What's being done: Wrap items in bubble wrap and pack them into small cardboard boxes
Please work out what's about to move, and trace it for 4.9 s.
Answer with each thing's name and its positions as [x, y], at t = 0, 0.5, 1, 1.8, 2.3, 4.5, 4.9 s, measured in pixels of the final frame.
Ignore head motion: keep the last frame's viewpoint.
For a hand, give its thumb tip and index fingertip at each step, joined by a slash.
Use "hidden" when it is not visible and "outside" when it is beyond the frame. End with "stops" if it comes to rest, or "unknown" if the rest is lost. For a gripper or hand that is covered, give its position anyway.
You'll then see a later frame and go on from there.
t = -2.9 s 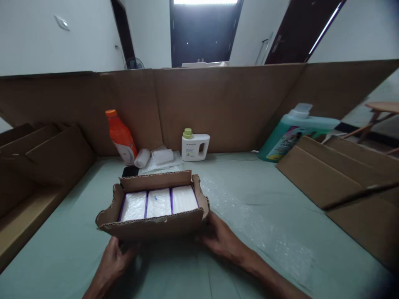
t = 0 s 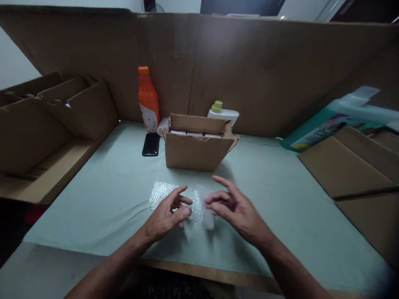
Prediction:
small cardboard box with purple-and-white packs: [198, 145] [198, 145] [198, 145] [195, 162] [196, 159] [194, 162] [169, 188]
long clear bubble wrap sheet: [181, 202] [174, 199] [176, 198] [182, 203] [177, 203] [192, 150] [176, 185]
left hand: [190, 205]/[187, 187] [159, 198]/[155, 179] [162, 200]/[168, 193] [169, 181]/[166, 168] [156, 198]/[155, 198] [173, 174]/[161, 156] [148, 200]/[141, 185]
right hand: [217, 203]/[214, 179] [192, 210]/[185, 203] [192, 208]/[186, 202] [214, 182]/[216, 179] [195, 201]/[198, 205] [217, 175]/[221, 160] [202, 211]/[207, 185]

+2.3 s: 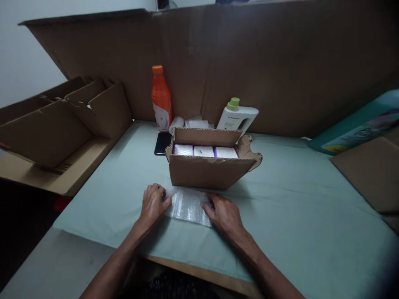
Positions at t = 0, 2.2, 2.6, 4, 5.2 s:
small cardboard box with purple-and-white packs: [209, 160] [206, 163] [180, 190] [375, 182] hidden
long clear bubble wrap sheet: [188, 205] [206, 152] [188, 188] outside hidden
left hand: [167, 199]/[166, 199] [185, 176]/[172, 157] [159, 201]/[153, 185] [288, 228]/[293, 206] unknown
right hand: [206, 205]/[210, 209] [232, 179]/[237, 162] [215, 216]/[221, 189] [368, 209]/outside [213, 185]/[210, 178]

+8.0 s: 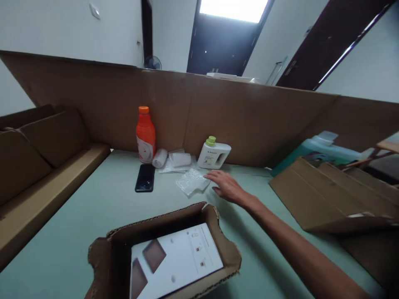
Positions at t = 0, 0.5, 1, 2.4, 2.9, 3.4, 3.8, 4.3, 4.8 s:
small cardboard box with white product carton: [167, 259] [167, 259] [189, 217] [201, 179] [201, 179] [203, 178] [204, 181] stops
clear bubble wrap strip: [193, 181] [232, 202] [241, 208] outside [196, 251] [196, 251] [196, 253] [194, 255] [200, 294]
right hand: [212, 185]/[202, 178] [249, 212]/[235, 199] [213, 236]/[208, 215] outside [243, 234]/[239, 223] [220, 203]/[220, 191] [209, 279]/[198, 262] [229, 248]/[226, 245] outside

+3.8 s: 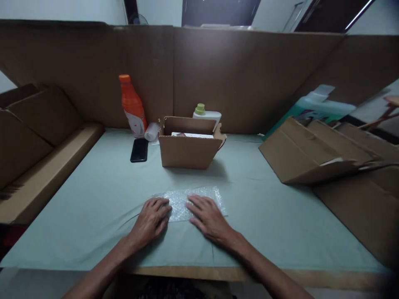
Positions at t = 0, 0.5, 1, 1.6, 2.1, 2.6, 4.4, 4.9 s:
clear bubble wrap strip: [187, 204] [186, 205] [186, 226] [184, 208] [181, 206] [185, 213] [196, 208] [190, 214]
clear bubble wrap strip: hidden hidden hidden hidden hidden hidden [139, 126] [164, 221]
left hand: [163, 217]/[173, 211] [154, 211]/[153, 207] [166, 200]/[175, 180] [173, 219]/[174, 198] [175, 240]/[179, 218] [171, 227]/[175, 219] [125, 148]/[128, 150] [130, 236]/[141, 229]
right hand: [194, 217]/[186, 208] [213, 197]/[212, 196] [202, 254]/[195, 245] [205, 240]/[199, 226] [193, 229]/[185, 225] [226, 216]/[208, 210] unknown

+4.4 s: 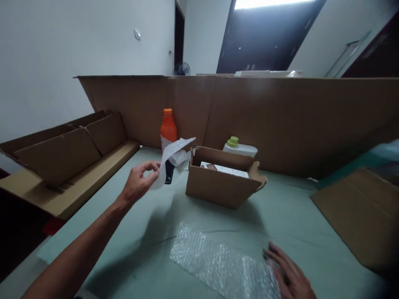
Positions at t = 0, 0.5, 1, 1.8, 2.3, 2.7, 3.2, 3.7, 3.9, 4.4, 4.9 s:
clear bubble wrap strip: [223, 267] [214, 272] [192, 268] [213, 285] outside outside [201, 269] [199, 279] [199, 280] [197, 282] [194, 273]
clear bubble wrap strip: [171, 154] [177, 266] [177, 259] [191, 255] [203, 259] [200, 270] [202, 253] [200, 267] [199, 270] [197, 275] [194, 271]
left hand: [157, 173]/[158, 175] [139, 272]/[152, 267] [141, 255]/[148, 257] [174, 256]/[179, 262] [173, 255]/[189, 251] outside [180, 283]/[184, 249] outside/[192, 290] [181, 294]/[189, 271] [182, 295]/[191, 270] [180, 288]/[169, 247]

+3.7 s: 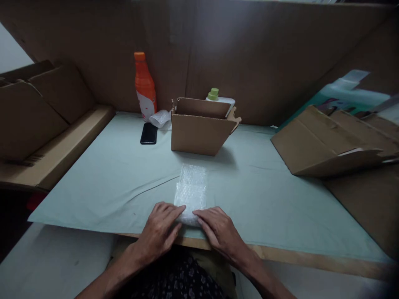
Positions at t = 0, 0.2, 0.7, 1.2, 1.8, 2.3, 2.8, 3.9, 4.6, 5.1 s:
small cardboard box with white product carton: [202, 127] [202, 127] [202, 127] [202, 127] [202, 127] [206, 128] [203, 159] [195, 150] stops
clear bubble wrap strip: [191, 197] [190, 198] [189, 200] [187, 196] [204, 214] [240, 196] [248, 124] [166, 144] stops
clear bubble wrap strip: [191, 193] [191, 195] [189, 198] [187, 197] [203, 215] [239, 198] [248, 128] [167, 145] [168, 143] [167, 141]
left hand: [178, 221]/[186, 206] [178, 212]/[183, 198] [179, 211]/[184, 196] [176, 207]/[165, 188] [198, 215]/[192, 180] [181, 129]/[185, 127] [162, 167]/[169, 165] [165, 157]/[171, 152] [167, 155]/[171, 150] [159, 165]/[142, 147]
right hand: [199, 216]/[190, 212] [204, 217]/[198, 208] [199, 215]/[195, 204] [193, 202]/[189, 193] [206, 215]/[205, 212] [243, 196]/[243, 190] [246, 128]/[242, 113] [178, 141]/[161, 144] [174, 141]/[166, 141] [258, 147]/[252, 143]

